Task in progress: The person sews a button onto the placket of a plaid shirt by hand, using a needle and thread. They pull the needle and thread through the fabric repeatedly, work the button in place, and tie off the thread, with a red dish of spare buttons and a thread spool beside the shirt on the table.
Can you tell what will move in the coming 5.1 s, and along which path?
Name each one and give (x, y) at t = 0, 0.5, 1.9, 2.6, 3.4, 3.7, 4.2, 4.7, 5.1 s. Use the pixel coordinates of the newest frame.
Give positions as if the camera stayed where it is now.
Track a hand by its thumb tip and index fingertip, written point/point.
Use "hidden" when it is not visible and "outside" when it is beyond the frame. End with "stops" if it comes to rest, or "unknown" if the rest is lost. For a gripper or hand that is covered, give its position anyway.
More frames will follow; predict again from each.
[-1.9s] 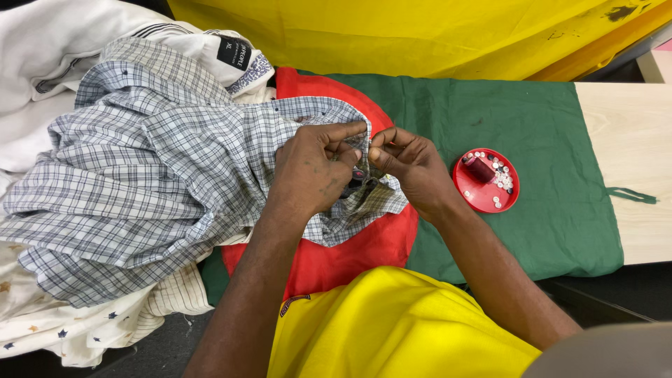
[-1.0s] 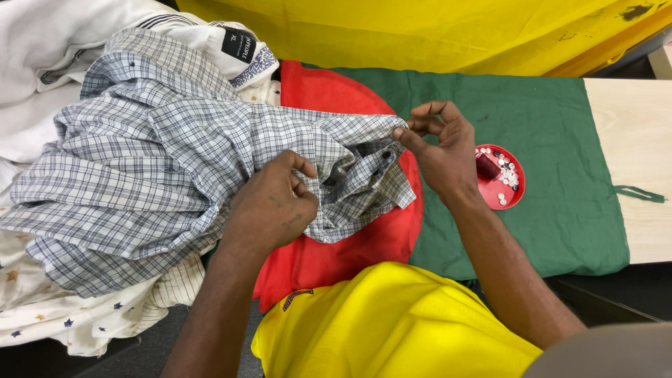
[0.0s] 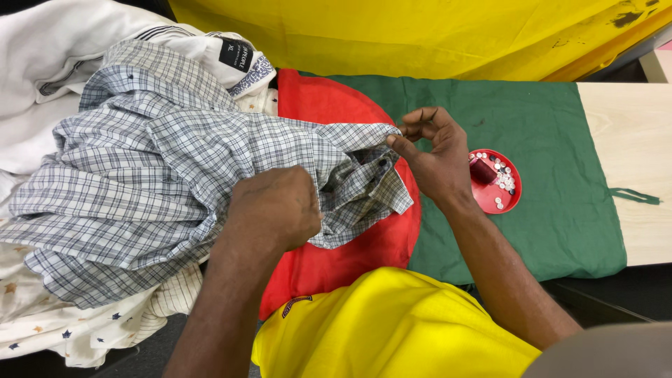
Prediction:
needle with dark thread: (384, 145) (387, 143) (357, 187) (380, 145) (356, 160) (294, 232) (379, 146) (325, 217) (396, 149)
left hand: (309, 217)/(300, 219) (385, 152)/(368, 152) (350, 197)/(343, 199) (377, 146)/(371, 150) (356, 164)/(351, 171) (289, 235)/(283, 233) (380, 149)/(368, 157) (315, 222)/(312, 222) (394, 156)/(366, 173)

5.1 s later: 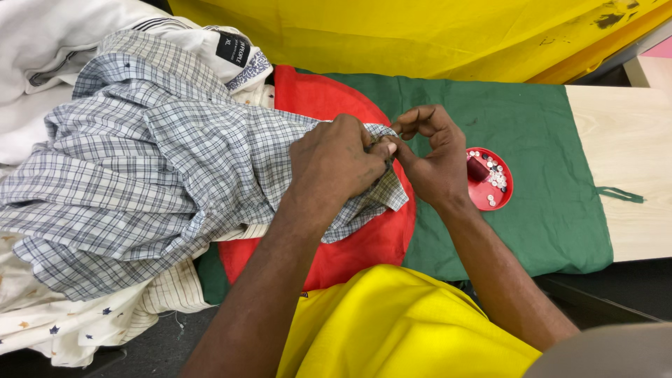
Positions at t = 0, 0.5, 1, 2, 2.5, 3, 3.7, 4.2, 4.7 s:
needle with dark thread: (394, 146) (376, 151) (324, 235) (371, 139) (357, 150) (359, 137) (275, 196) (375, 141) (372, 140)
left hand: (392, 152)/(363, 169) (370, 156)/(362, 166) (312, 240)/(309, 237) (354, 145)/(354, 129) (359, 161)/(345, 142) (360, 138)/(357, 146) (269, 203)/(253, 198) (371, 152)/(378, 130) (353, 144)/(367, 117)
right hand: (387, 140)/(403, 122) (394, 141)/(409, 122) (399, 139)/(415, 120) (375, 150)/(384, 142) (384, 142)/(398, 119) (392, 155)/(427, 95) (385, 150)/(403, 114) (385, 160)/(394, 129) (378, 151)/(383, 145)

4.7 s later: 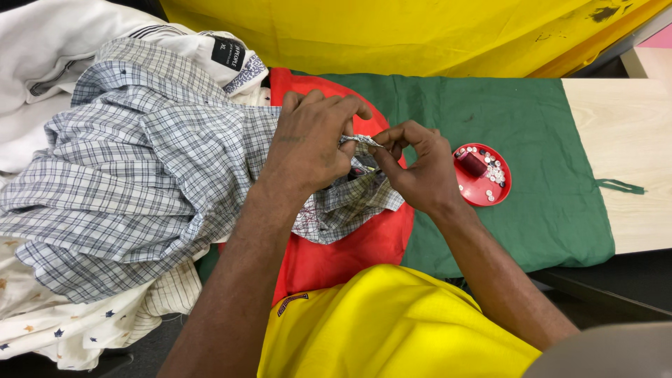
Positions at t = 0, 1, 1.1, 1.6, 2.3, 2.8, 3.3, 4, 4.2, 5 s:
needle with dark thread: (368, 142) (369, 131) (372, 131) (387, 131) (501, 90) (537, 76) (481, 96) (410, 123) (434, 112) (449, 117)
left hand: (348, 147)/(362, 119) (363, 121)/(358, 119) (365, 119)/(361, 120) (356, 134)/(344, 126) (351, 120)/(343, 131) (349, 124)/(338, 133) (346, 113)/(337, 114) (379, 139)/(370, 115) (350, 197)/(341, 184) (436, 165)/(421, 117)
right hand: (374, 153)/(379, 147) (371, 161)/(373, 141) (354, 171)/(363, 148) (402, 133)/(388, 139) (499, 82)/(488, 92) (541, 78)/(536, 72) (355, 201)/(343, 176) (419, 121)/(418, 117) (442, 107)/(440, 106) (468, 117)/(470, 115)

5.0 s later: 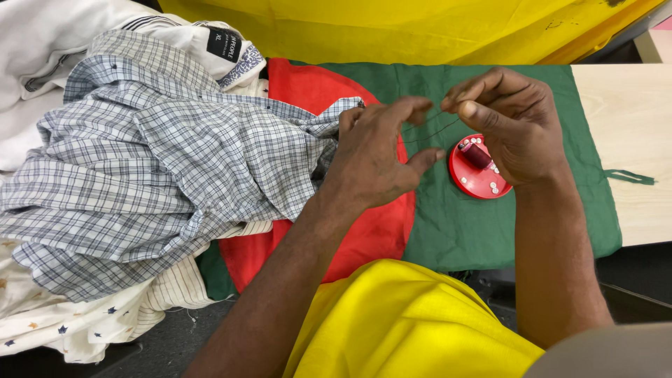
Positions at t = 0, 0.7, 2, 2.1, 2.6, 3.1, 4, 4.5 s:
needle with dark thread: (452, 107) (376, 96) (464, 114) (452, 118) (430, 110) (376, 122) (365, 137) (367, 136)
left hand: (438, 157)/(423, 107) (373, 87)/(380, 98) (365, 161)/(338, 150) (344, 134)/(319, 112) (365, 115)/(346, 101) (367, 114)/(354, 146) (358, 119)/(355, 121) (358, 121)/(352, 121)
right hand: (471, 107)/(474, 104) (399, 180)/(398, 169) (491, 121)/(481, 106) (476, 126)/(469, 109) (443, 116)/(437, 110) (384, 126)/(379, 121) (369, 146)/(366, 142) (371, 148)/(372, 146)

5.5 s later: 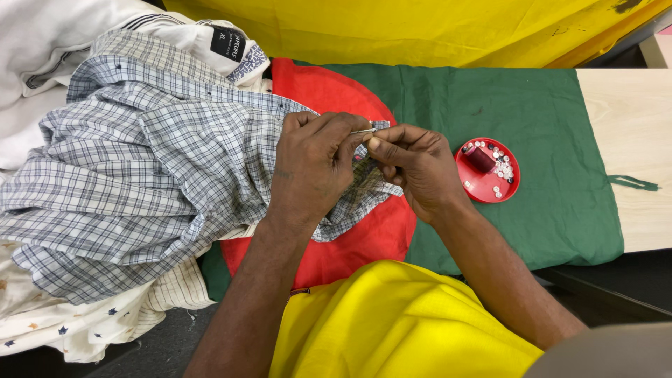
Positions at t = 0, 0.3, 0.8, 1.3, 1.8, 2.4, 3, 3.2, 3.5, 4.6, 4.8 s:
needle with dark thread: (372, 131) (371, 124) (377, 137) (392, 130) (493, 92) (471, 86) (667, 76) (579, 84) (591, 85) (633, 90) (603, 105)
left hand: (358, 136)/(364, 127) (361, 135)/(360, 127) (359, 149)/(368, 136) (359, 146)/(370, 136) (342, 143)/(350, 137) (368, 165)/(364, 154) (393, 127)/(386, 127) (407, 122)/(401, 113) (415, 146)/(406, 145) (417, 136)/(396, 146) (392, 121)/(384, 128)
right hand: (376, 141)/(373, 143) (387, 131)/(377, 126) (382, 139)/(374, 142) (402, 119)/(391, 122) (493, 100)/(493, 101) (473, 94)/(474, 93) (655, 80)/(657, 86) (590, 97)/(592, 97) outside (637, 107)/(634, 115) outside

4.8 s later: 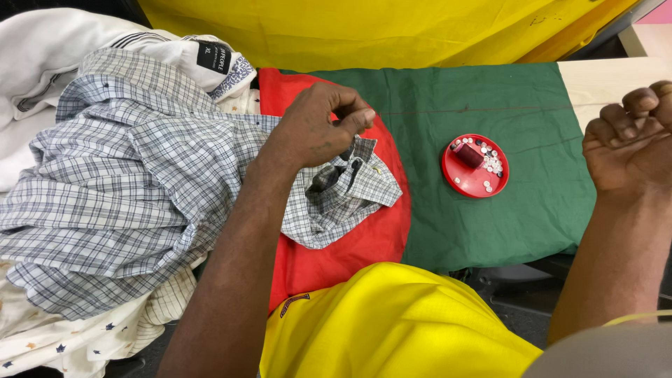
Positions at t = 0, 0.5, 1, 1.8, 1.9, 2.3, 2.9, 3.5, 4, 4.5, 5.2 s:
needle with dark thread: (580, 88) (506, 131) (487, 114) (549, 125) (555, 126) (574, 129) (350, 149) (333, 155) (336, 156) (338, 158) (349, 154)
left hand: (372, 118)/(365, 125) (481, 72)/(463, 78) (436, 17)/(436, 26) (354, 144)/(351, 129) (350, 148)/(346, 131) (325, 159)/(324, 153) (322, 160)/(314, 149) (315, 146)/(302, 137) (321, 146)/(308, 135) (326, 156)/(326, 144) (331, 151)/(330, 136)
right hand: (654, 93)/(658, 103) (513, 126)/(507, 131) (510, 107)/(503, 122) outside outside (575, 130)/(576, 134) (358, 144)/(347, 132) (347, 161)/(345, 166) (347, 161)/(343, 164) (351, 162)/(347, 166) (359, 156)/(360, 153)

